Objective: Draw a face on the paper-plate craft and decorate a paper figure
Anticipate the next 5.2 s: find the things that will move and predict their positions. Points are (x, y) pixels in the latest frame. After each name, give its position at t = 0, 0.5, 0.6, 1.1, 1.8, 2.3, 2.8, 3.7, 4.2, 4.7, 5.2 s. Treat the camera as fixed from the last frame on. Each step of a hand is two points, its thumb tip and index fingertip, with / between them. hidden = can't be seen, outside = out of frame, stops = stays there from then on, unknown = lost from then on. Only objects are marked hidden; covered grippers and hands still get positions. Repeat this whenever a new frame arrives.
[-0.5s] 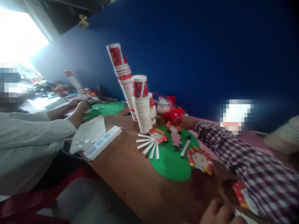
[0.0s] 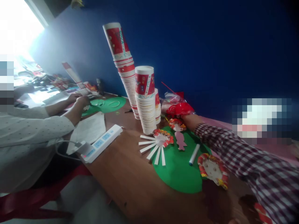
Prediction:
black pen with clear barrel: hidden (209, 138) (217, 148) outside outside hidden hidden hidden hidden hidden outside
right hand: (180, 121)/(180, 117) (220, 142)/(214, 144) (233, 158)/(225, 158) outside unknown

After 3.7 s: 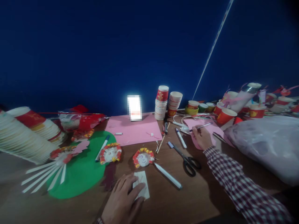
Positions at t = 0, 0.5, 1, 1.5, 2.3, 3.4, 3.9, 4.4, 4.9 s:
black pen with clear barrel: (200, 127) (199, 127) (202, 127) (199, 128) (206, 127) (164, 156) (157, 165) stops
left hand: (138, 197)/(143, 184) (140, 196)/(143, 184) (141, 196)/(143, 184) (140, 195)/(143, 184) (140, 195)/(143, 184) (142, 198)/(145, 186) (142, 197)/(143, 190) (142, 197)/(144, 189) (142, 197)/(144, 188)
right hand: (193, 127)/(194, 129) (192, 127)/(193, 129) (194, 127)/(193, 127) (193, 127)/(193, 126) (201, 124)/(199, 124) (154, 161)/(155, 158) (145, 170)/(146, 171) stops

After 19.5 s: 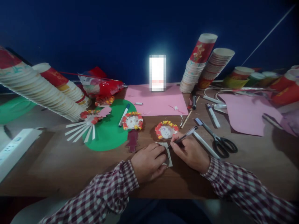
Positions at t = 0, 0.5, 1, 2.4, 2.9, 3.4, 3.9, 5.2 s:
right hand: (173, 142)/(173, 145) (173, 143)/(173, 145) (173, 144)/(173, 146) (173, 145)/(174, 148) (173, 146)/(174, 148) (173, 148)/(174, 150) (173, 148)/(174, 149) (173, 150)/(174, 152)

